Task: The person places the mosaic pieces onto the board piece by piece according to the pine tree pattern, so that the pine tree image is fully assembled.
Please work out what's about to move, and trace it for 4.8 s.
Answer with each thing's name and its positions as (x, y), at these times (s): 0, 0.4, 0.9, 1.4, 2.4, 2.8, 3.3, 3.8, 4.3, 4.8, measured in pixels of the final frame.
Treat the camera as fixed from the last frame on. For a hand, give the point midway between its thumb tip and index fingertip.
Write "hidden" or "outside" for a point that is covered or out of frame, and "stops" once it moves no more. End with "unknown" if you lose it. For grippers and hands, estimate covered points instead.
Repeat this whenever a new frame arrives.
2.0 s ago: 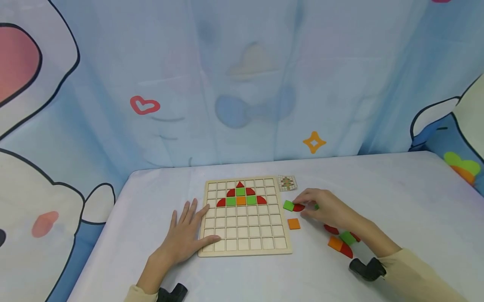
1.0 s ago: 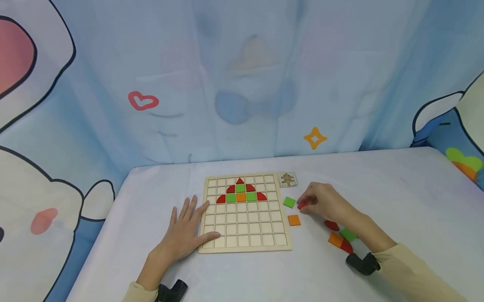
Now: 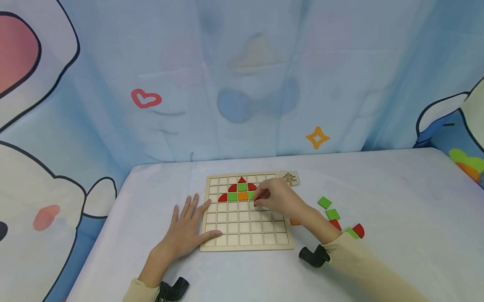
red quarter-circle tile: (260, 198) (234, 204) stops
right hand: (268, 202) (248, 200) (246, 202) (245, 204) (261, 203) (309, 198) (329, 201) stops

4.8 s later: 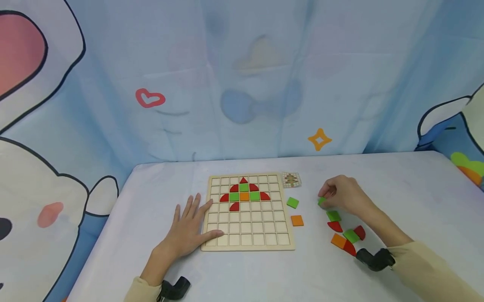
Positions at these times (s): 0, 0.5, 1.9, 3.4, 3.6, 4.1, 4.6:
green square tile: (321, 201) (273, 195) (245, 207) stops
right hand: (331, 201) (282, 193) (256, 203) (303, 234) (330, 239) (357, 248) (353, 242)

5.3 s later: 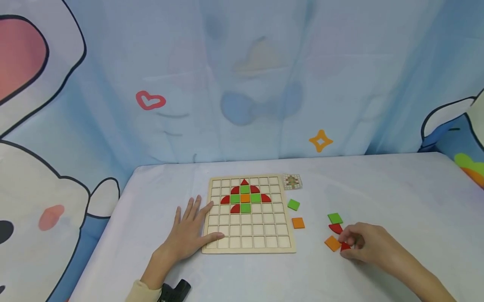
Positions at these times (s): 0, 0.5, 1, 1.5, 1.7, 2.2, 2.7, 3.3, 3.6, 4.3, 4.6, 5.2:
red quarter-circle tile: (346, 247) (346, 247) (345, 248) (316, 228) (288, 216) (258, 206) stops
right hand: (350, 244) (351, 245) (352, 245) (322, 225) (297, 214) (268, 202) (266, 204) (266, 204) (265, 205) (265, 205) (268, 205) (318, 216)

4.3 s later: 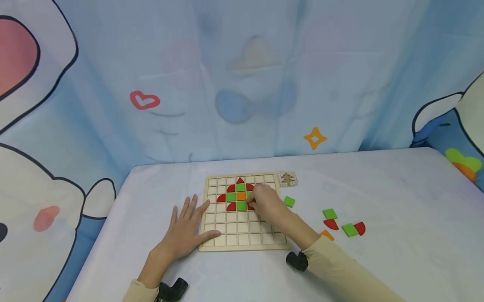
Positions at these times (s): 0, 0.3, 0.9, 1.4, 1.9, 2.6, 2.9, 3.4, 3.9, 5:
red quarter-circle tile: (330, 224) (330, 224) (331, 223) (331, 223) (330, 221) (329, 219) (311, 216) (242, 222) (224, 217) (221, 218)
right hand: (261, 203) (264, 202) (313, 213) (338, 225) (339, 222) (334, 220) (318, 217) (253, 220) (237, 215) (234, 214)

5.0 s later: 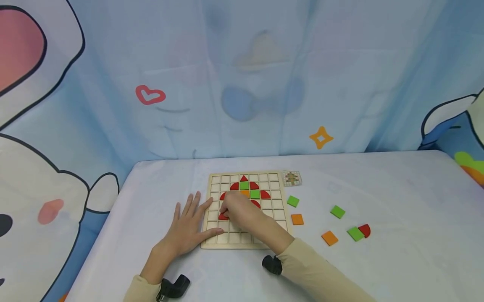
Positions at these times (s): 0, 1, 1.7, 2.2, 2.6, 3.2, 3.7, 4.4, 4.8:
green square tile: (337, 211) (337, 211) (337, 211) (339, 211) (338, 209) (339, 209) (333, 207) (244, 208) (235, 216)
right hand: (237, 213) (242, 214) (322, 209) (347, 211) (348, 209) (348, 211) (341, 206) (256, 207) (245, 211)

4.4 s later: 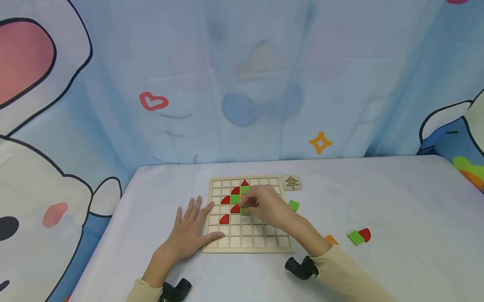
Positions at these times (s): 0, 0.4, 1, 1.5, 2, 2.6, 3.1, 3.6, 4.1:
green square tile: (245, 211) (236, 219) stops
right hand: (257, 210) (246, 214) (245, 215) (246, 215) (249, 217) (284, 225) (307, 224) stops

